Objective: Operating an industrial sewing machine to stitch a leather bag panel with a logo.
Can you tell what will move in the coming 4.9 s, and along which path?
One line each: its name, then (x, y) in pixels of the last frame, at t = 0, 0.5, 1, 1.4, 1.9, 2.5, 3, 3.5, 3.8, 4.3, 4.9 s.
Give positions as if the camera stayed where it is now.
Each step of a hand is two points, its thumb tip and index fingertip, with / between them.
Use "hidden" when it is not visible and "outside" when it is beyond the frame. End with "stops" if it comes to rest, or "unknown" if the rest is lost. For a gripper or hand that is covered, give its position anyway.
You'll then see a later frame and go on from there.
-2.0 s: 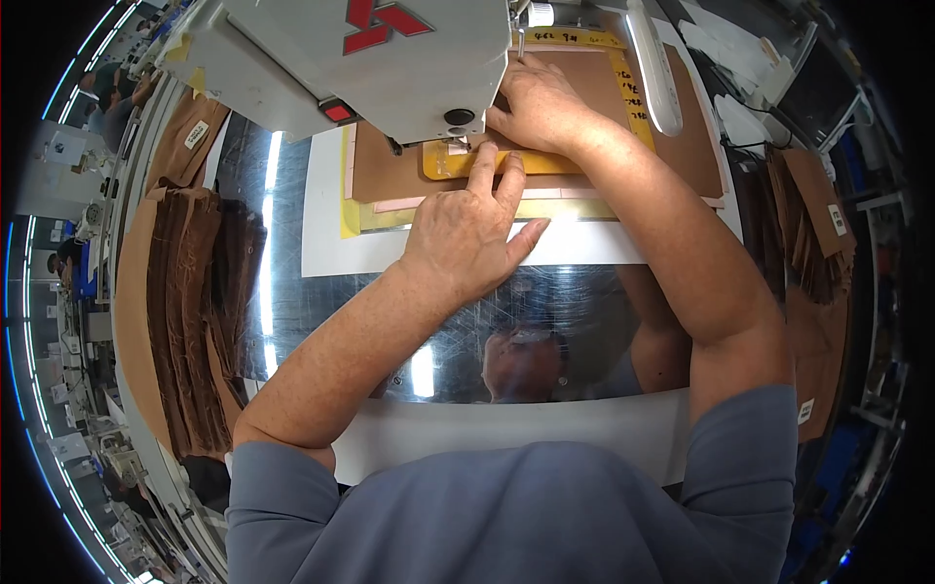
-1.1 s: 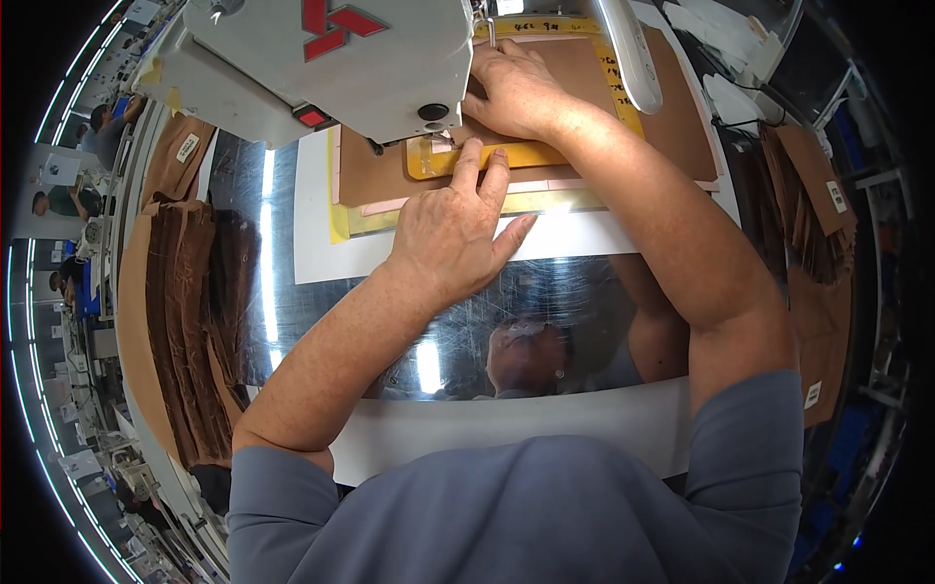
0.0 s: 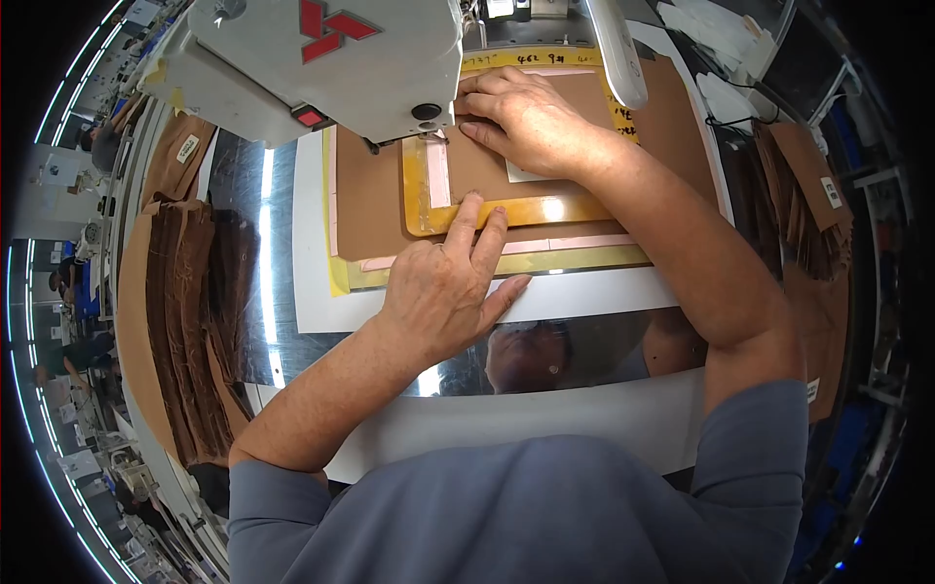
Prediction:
brown logo panel in yellow template frame: (511, 149) (522, 169) (527, 193) (526, 208) stops
left hand: (515, 281)/(489, 211) (502, 285)/(463, 208) (503, 331)/(467, 250) (503, 353)/(468, 270) (500, 233)/(482, 172) (515, 234)/(491, 162) (545, 219)/(521, 160) (594, 142)/(587, 132) (588, 136)/(571, 131) (580, 174)/(575, 154) (589, 216)/(585, 155)
right hand: (466, 130)/(454, 104) (476, 154)/(461, 124) (479, 180)/(465, 148) (480, 203)/(467, 162) (536, 161)/(539, 135) (599, 134)/(613, 132) (597, 130)/(620, 140) (607, 137)/(609, 144) (602, 141)/(610, 144) (609, 142)/(614, 138) (604, 172)/(605, 148)

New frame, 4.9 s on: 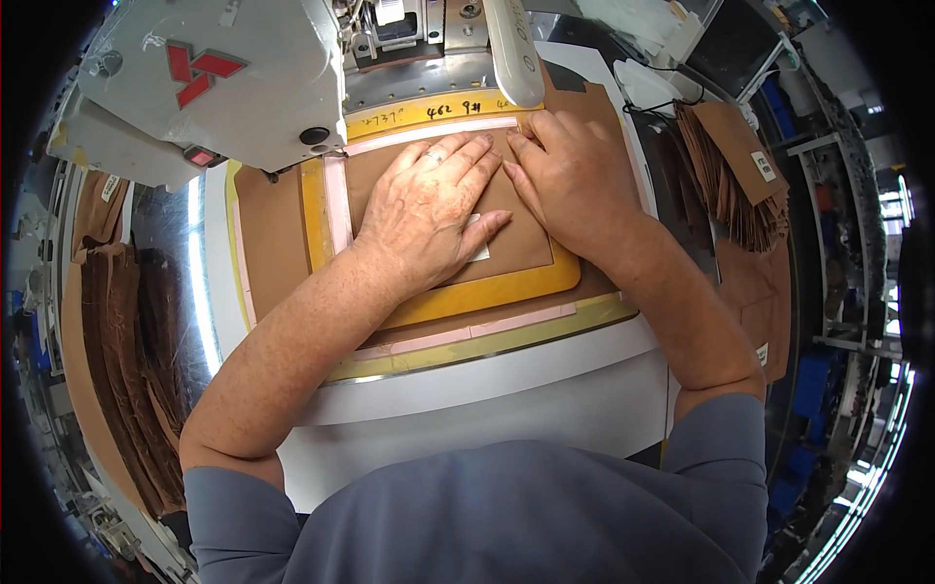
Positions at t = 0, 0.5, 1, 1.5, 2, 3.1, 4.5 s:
brown logo panel in yellow template frame: (441, 212) (436, 216) (435, 215) (438, 214) (437, 214) (426, 216) (379, 222)
left hand: (501, 216)/(492, 155) (458, 229)/(410, 155) (450, 232)/(398, 159) (457, 236)/(430, 159) (466, 233)/(441, 155) (422, 239)/(380, 177) (363, 248)/(320, 183)
right hand: (514, 170)/(514, 145) (492, 174)/(487, 143) (456, 194)/(460, 150) (450, 188)/(444, 148) (454, 188)/(449, 145) (417, 204)/(415, 152) (402, 208)/(416, 151)

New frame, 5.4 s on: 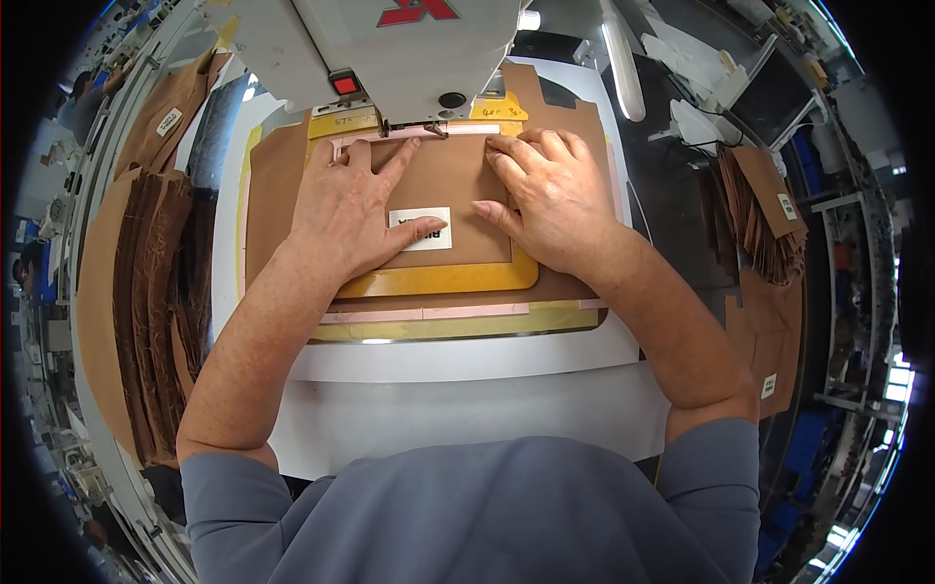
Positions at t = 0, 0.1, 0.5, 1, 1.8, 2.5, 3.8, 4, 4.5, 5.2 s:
brown logo panel in yellow template frame: (418, 201) (414, 202) (397, 203) (373, 205) stops
left hand: (435, 223)/(413, 137) (433, 224)/(408, 140) (416, 218)/(390, 143) (432, 211)/(436, 151) (434, 203)/(446, 154) (433, 205)/(449, 163) (424, 188)/(447, 154) (429, 186)/(452, 155) (431, 184)/(450, 150) (422, 193)/(424, 181)
right hand: (478, 205)/(499, 159) (474, 205)/(495, 158) (456, 207)/(479, 161) (445, 214)/(457, 159) (528, 149)/(578, 122) (539, 149)/(572, 163) (488, 212)/(474, 193) (476, 207)/(465, 189) (474, 262)/(471, 258) (469, 190)/(457, 186)

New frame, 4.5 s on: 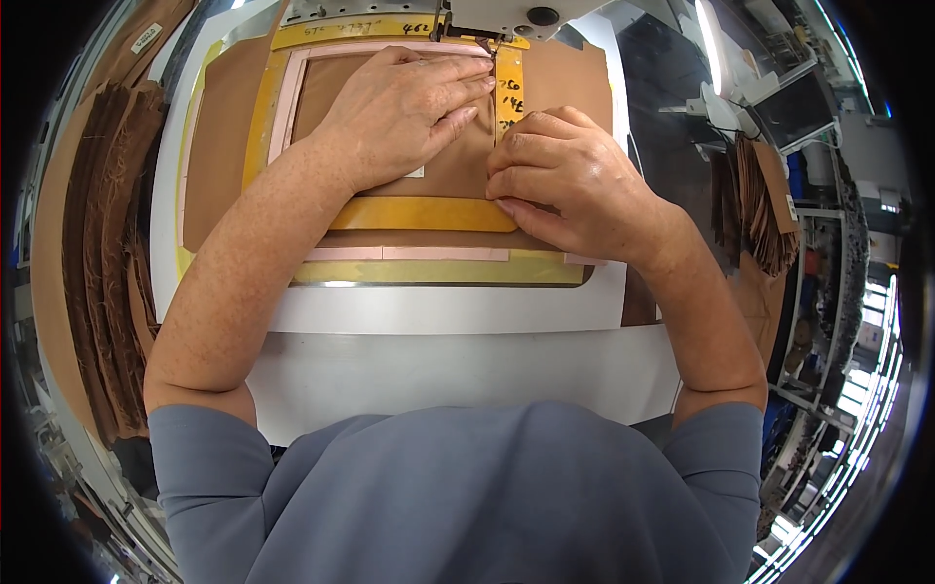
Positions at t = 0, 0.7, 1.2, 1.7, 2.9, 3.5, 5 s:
left hand: (460, 111)/(486, 78) (446, 119)/(450, 106) (457, 146)/(487, 91) (471, 137)/(488, 95) (453, 175)/(474, 154) (447, 172)/(483, 147) (440, 213)/(474, 187)
right hand: (509, 202)/(507, 198) (508, 123)/(496, 117) (511, 166)/(502, 156) (507, 218)/(510, 208) (498, 220)/(502, 203) (499, 228)/(500, 205) (510, 239)/(511, 209)

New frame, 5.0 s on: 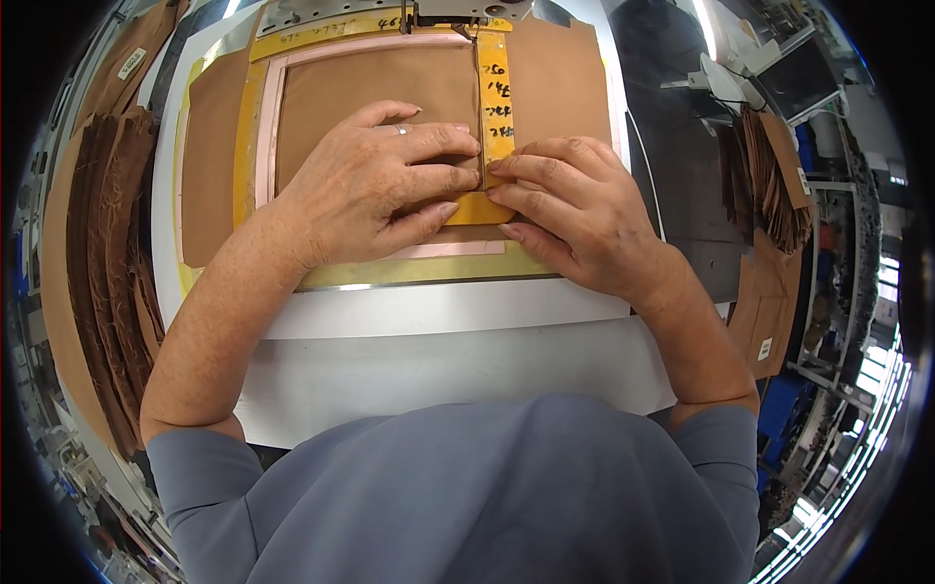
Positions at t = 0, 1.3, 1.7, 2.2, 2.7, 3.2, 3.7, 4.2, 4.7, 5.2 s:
left hand: (434, 206)/(467, 177) (436, 144)/(467, 99) (437, 142)/(465, 94) (439, 141)/(469, 73) stops
right hand: (508, 227)/(505, 197) (485, 231)/(482, 194) (483, 229)/(484, 197) (484, 231)/(482, 196) (484, 231)/(485, 199) (476, 228)/(489, 157) (464, 229)/(482, 161) stops

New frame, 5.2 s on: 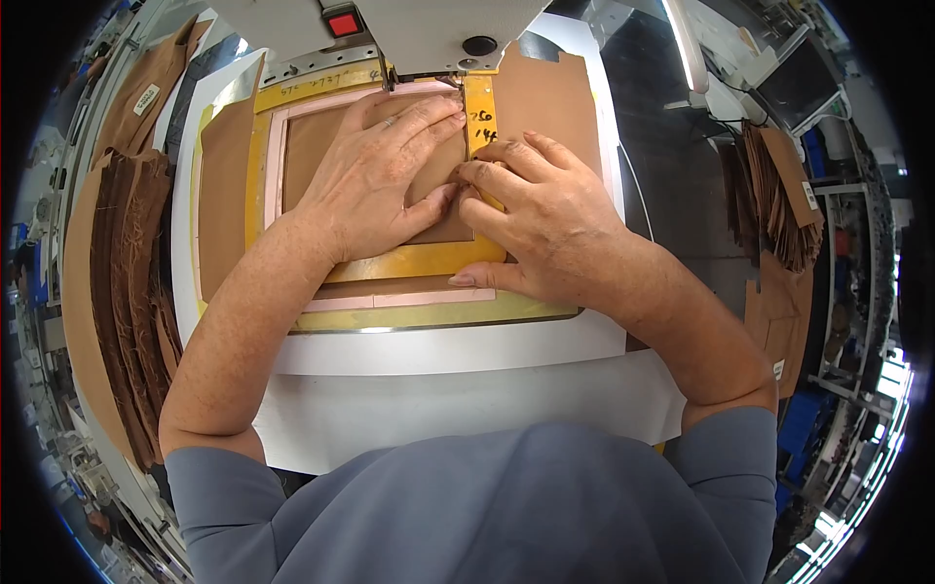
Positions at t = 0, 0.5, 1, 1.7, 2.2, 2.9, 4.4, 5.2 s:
brown logo panel in yellow template frame: (375, 172) (375, 163) (375, 140) (374, 110) (375, 92) (375, 68) (402, 66) (522, 53)
left hand: (434, 188)/(461, 117) (433, 180)/(457, 111) (444, 148)/(456, 118) (441, 137)/(453, 106) (441, 143)/(452, 108) (441, 134)/(447, 100) (305, 171)/(293, 131) (351, 173)/(343, 138)
right hand: (460, 271)/(476, 213) (456, 265)/(475, 204) (453, 235)/(476, 180) (458, 208)/(477, 147) (466, 191)/(479, 124) (475, 166)/(486, 93) (550, 138)/(565, 83) (658, 127)/(695, 120)

